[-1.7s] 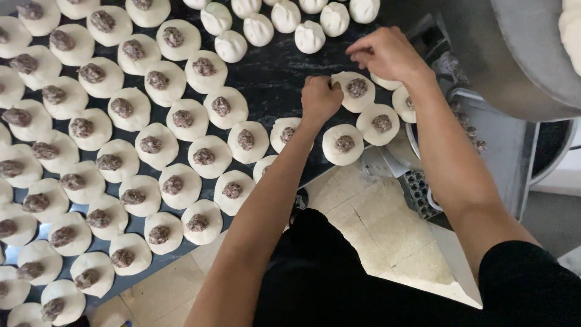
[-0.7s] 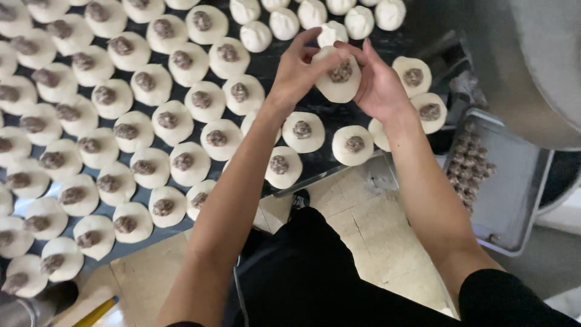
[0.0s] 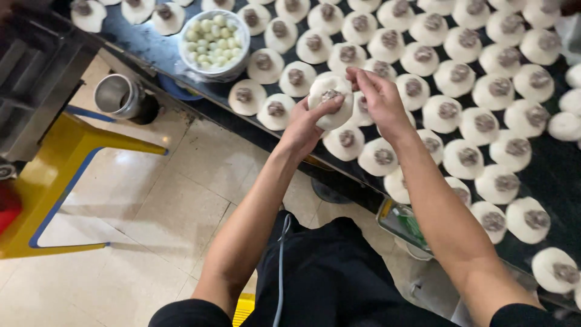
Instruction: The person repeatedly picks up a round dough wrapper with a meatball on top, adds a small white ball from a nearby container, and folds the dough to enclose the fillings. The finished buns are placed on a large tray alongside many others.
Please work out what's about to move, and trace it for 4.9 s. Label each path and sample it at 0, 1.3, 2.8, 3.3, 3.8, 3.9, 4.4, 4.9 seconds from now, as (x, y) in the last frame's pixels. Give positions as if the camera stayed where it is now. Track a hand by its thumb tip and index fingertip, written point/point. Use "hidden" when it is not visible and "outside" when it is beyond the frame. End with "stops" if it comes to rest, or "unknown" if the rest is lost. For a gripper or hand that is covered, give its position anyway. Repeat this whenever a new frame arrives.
dough wrapper with meatball (bun): (330, 100) (239, 93) (317, 84) (335, 94) (340, 94) (343, 97) (344, 93) (350, 89)
small white ball (quail egg): hidden (245, 37) (315, 78) hidden hidden hidden hidden hidden
left hand: (336, 98)/(339, 93) (210, 79)/(230, 73) (318, 75)/(322, 66) (340, 82)/(348, 80) (345, 87)/(348, 80) (344, 92)/(348, 80) (341, 83)/(354, 76) (328, 66)/(352, 72)
right hand: (359, 76)/(348, 74) (249, 52)/(244, 31) (336, 86)/(339, 75) (351, 89)/(352, 77) (351, 93)/(351, 84) (356, 98)/(356, 71) (351, 96)/(352, 85) (363, 82)/(366, 75)

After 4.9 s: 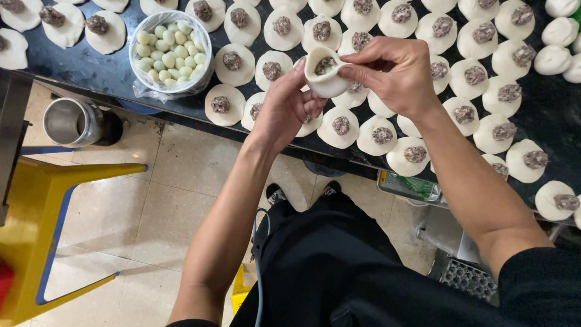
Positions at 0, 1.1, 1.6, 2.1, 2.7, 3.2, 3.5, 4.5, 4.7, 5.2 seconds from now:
dough wrapper with meatball (bun): (327, 73) (327, 82) (385, 97) (527, 81) (566, 47) (563, 60) (563, 60) (563, 60) (563, 60) hidden
dough wrapper with meatball (bun): hidden hidden hidden outside outside outside outside (522, 46) (397, 51) (247, 88)
left hand: (301, 61)/(327, 59) (301, 49)/(346, 76) (386, 54)/(414, 79) (489, 60)/(491, 79) (560, 68)/(549, 82) outside outside (514, 27)/(525, 30) (385, 36)/(394, 34) (238, 80)/(244, 74)
right hand: (342, 69)/(344, 60) (329, 105)/(337, 56) (396, 99)/(402, 89) (547, 83)/(556, 78) outside outside outside outside/(536, 35) (451, 37)/(419, 39) (256, 51)/(249, 39)

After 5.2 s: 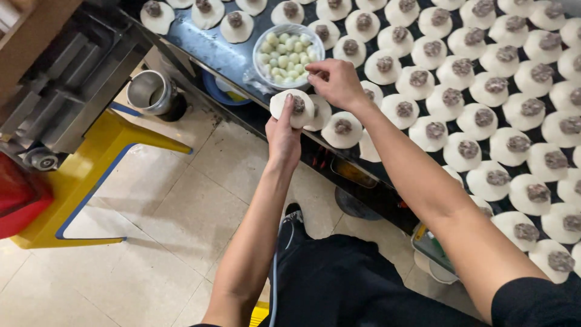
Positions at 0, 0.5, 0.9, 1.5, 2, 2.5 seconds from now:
dough wrapper with meatball (bun): (292, 107) (279, 106) (301, 94) (320, 83) (352, 90) (373, 100)
small white ball (quail egg): hidden (299, 71) (307, 85) (319, 77) (352, 88) (376, 97)
left hand: (287, 98)/(293, 94) (268, 95)/(277, 91) (295, 84)/(303, 78) (317, 77)/(320, 71) (357, 87)/(358, 80) (385, 93)/(385, 88)
right hand: (311, 78)/(308, 67) (300, 73)/(297, 65) (308, 93)/(307, 76) (344, 102)/(337, 83) (376, 101)/(381, 90) (396, 107)/(400, 94)

